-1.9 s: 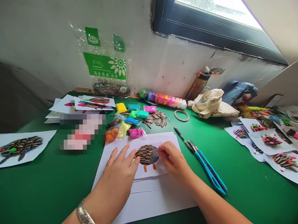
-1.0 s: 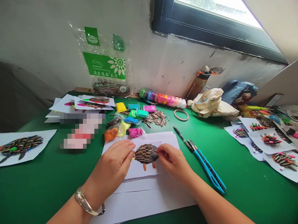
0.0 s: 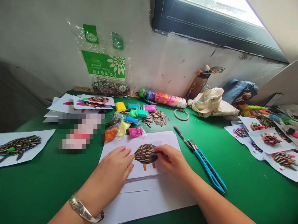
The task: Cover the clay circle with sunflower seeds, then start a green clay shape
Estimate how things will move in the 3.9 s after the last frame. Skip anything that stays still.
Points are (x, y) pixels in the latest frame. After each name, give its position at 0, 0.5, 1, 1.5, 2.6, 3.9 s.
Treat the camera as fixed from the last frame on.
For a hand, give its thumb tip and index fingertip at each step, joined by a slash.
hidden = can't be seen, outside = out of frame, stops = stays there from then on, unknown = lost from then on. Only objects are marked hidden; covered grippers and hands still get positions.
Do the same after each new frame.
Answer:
striped sunflower seed: hidden hidden hidden hidden (158, 143) (152, 160)
left hand: (131, 163)/(136, 160) (135, 163)/(140, 153) (141, 164)/(144, 150) stops
right hand: (161, 154)/(154, 154) (158, 153)/(153, 156) (157, 153)/(152, 158) (155, 154)/(150, 158) (159, 143)/(155, 145) (157, 161)/(153, 164)

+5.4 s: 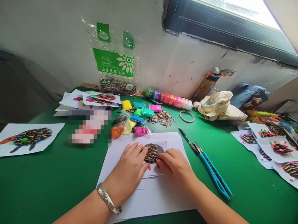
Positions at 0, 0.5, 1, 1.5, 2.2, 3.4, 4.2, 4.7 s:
striped sunflower seed: hidden hidden hidden hidden hidden hidden (162, 121) (167, 126)
right hand: (160, 159)/(160, 163) (162, 158)/(160, 162) (163, 159)/(161, 165) (164, 158)/(160, 161) (160, 157)/(160, 162) (162, 160)/(159, 165) (165, 124)/(162, 126) (169, 130)/(166, 132)

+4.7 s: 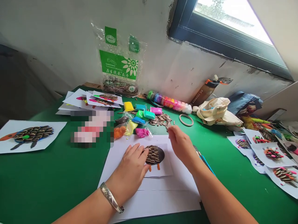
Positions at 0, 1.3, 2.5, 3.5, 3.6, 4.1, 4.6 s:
striped sunflower seed: (168, 129) (157, 166) (157, 163) stops
right hand: (170, 133)/(167, 135) (160, 165)/(162, 167) (161, 162)/(160, 169) stops

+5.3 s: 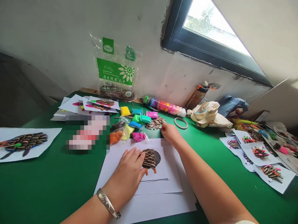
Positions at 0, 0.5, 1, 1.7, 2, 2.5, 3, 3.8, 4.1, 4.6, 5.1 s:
striped sunflower seed: (162, 127) (160, 148) (156, 150) (155, 151) (155, 150) (156, 151) (157, 151) (156, 151) (156, 150) (155, 150) hidden
left hand: (143, 169)/(146, 155) (143, 169)/(146, 155) (144, 168)/(147, 155) (145, 168)/(148, 154) (145, 167)/(147, 154) (144, 168)/(147, 155) (145, 169)/(147, 154) (155, 162)/(154, 148) (155, 164)/(153, 148) stops
right hand: (163, 131)/(161, 132) (162, 149)/(158, 148) (160, 150)/(156, 150) (159, 150)/(155, 153) (157, 151)/(155, 154) (160, 151)/(156, 154) (160, 151)/(158, 154) (160, 150)/(157, 153) (160, 150)/(157, 153) (159, 149)/(156, 152) (167, 136)/(162, 135)

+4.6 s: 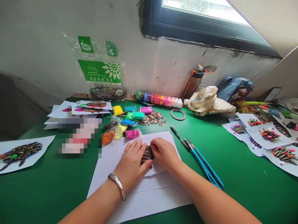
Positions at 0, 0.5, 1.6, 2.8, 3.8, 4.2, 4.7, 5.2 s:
striped sunflower seed: hidden hidden (156, 132) (150, 149) (151, 150) hidden hidden hidden
striped sunflower seed: hidden hidden hidden hidden hidden hidden (162, 122) (153, 149)
right hand: (153, 145)/(151, 148) (161, 131)/(157, 130) (158, 133)/(155, 136) (154, 150)/(150, 152) (155, 150)/(155, 156) (163, 136)/(159, 138) (164, 124)/(163, 128) (156, 150)/(155, 152)

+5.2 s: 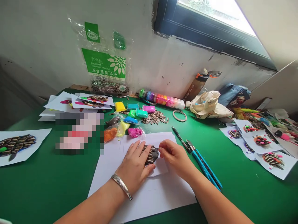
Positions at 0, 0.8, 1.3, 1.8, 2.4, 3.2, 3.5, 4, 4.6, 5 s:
striped sunflower seed: hidden hidden hidden hidden hidden hidden hidden (159, 117) (160, 151) (155, 153)
right hand: (160, 149)/(159, 151) (155, 150)/(157, 155) (159, 151)/(160, 158) (159, 151)/(160, 157) (168, 122)/(165, 123) (169, 125)/(167, 124) (171, 119)/(168, 122) (157, 122)/(158, 118) (163, 150)/(161, 151) (160, 155)/(155, 155)

